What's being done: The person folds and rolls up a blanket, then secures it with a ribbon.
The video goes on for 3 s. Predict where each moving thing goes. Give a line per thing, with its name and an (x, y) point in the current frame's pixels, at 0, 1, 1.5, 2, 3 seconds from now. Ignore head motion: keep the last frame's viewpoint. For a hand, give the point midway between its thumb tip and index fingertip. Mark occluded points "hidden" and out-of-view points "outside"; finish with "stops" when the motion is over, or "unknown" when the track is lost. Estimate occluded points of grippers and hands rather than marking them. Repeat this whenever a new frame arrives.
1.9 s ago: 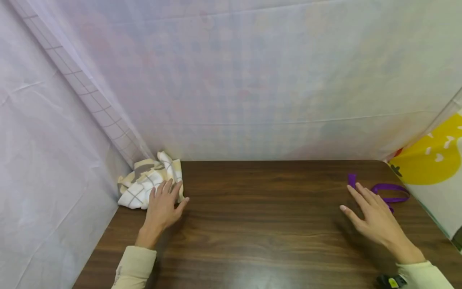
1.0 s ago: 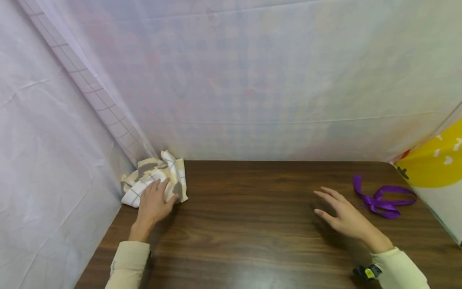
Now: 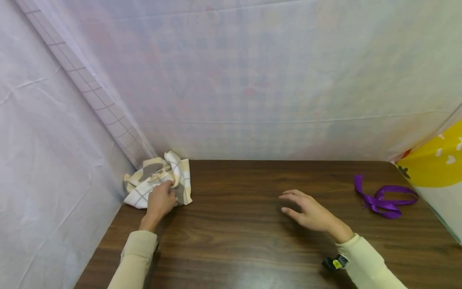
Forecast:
yellow, white and grey checked blanket: (159, 180) (220, 196) (232, 201) (234, 203) (236, 200)
left hand: (183, 185) (241, 210) (257, 221) (242, 209) (251, 225)
right hand: (285, 202) (258, 204) (243, 200) (251, 208) (276, 180)

